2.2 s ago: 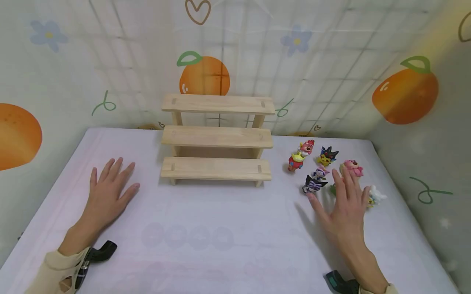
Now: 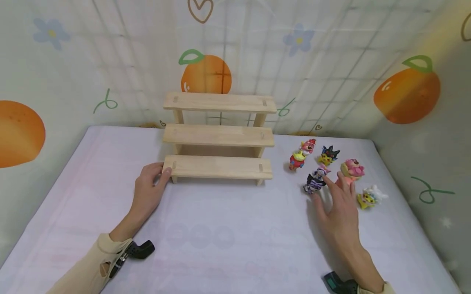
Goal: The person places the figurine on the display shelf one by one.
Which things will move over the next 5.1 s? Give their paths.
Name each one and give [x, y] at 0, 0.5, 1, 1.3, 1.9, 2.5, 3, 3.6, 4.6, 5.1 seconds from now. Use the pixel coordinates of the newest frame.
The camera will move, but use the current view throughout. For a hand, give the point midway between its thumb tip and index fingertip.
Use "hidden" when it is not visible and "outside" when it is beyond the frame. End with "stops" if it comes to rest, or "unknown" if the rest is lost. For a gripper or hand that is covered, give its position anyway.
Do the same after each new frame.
black and purple Kuromi figurine: [313, 184] [313, 185] [312, 187] [310, 189] [304, 193] [304, 192] [303, 192] [305, 192] [295, 182] [291, 174]
right hand: [329, 185] [330, 187] [333, 189] [332, 188] [327, 191] [325, 190] [323, 189] [313, 189] [306, 179] [301, 172]

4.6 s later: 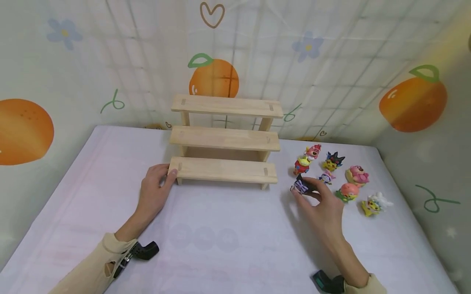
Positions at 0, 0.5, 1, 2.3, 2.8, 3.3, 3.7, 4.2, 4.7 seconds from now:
black and purple Kuromi figurine: [300, 186] [296, 179] [287, 168] [253, 135] [253, 135] [252, 135] [250, 134] [230, 131] [216, 130]
right hand: [310, 184] [306, 177] [297, 166] [266, 135] [267, 135] [266, 137] [263, 137] [245, 136] [232, 134]

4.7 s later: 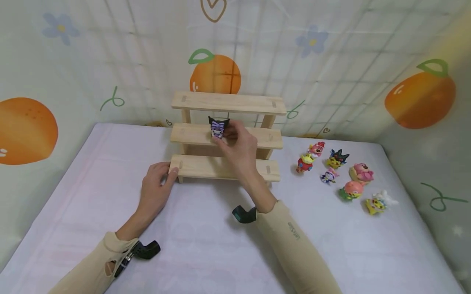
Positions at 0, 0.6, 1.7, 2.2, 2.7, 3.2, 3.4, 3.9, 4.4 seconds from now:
black and purple Kuromi figurine: [218, 127] [201, 126] [181, 126] stops
right hand: [234, 132] [219, 130] [202, 129] [200, 130] [202, 132] [214, 134] [219, 135] [235, 134] [255, 134]

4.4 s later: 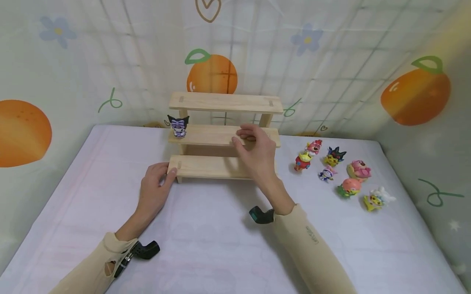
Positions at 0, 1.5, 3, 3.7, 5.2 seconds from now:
green alien figurine in red outfit: [302, 162] [302, 162] [303, 161] [303, 156] [286, 135]
right hand: [252, 133] [318, 144] [310, 161] [310, 157] [295, 137]

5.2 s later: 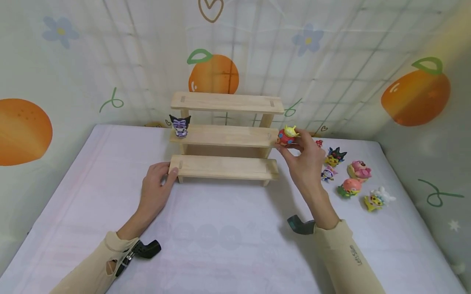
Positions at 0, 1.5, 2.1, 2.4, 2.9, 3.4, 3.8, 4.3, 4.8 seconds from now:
green alien figurine in red outfit: [288, 136] [280, 133] [265, 131] [256, 130] [239, 127] [226, 127] [216, 126] [207, 126] [205, 125]
right hand: [296, 137] [290, 139] [279, 137] [270, 137] [254, 135] [242, 134] [232, 133] [223, 132] [222, 132]

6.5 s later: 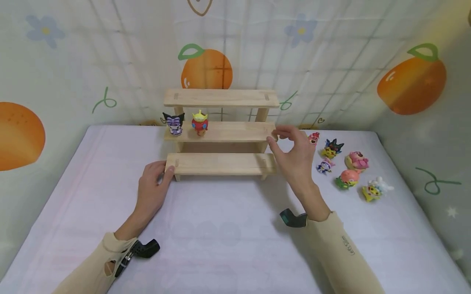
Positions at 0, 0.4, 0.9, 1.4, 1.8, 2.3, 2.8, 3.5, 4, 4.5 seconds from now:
pink bear figurine with red hat: [313, 139] [313, 139] [313, 139] [313, 139] [311, 140] [310, 140] [310, 143] [308, 135] [304, 132] [295, 129]
right hand: [286, 134] [316, 136] [325, 136] [323, 137] [320, 137] [319, 138] [318, 140] [318, 131] [315, 126] [307, 124]

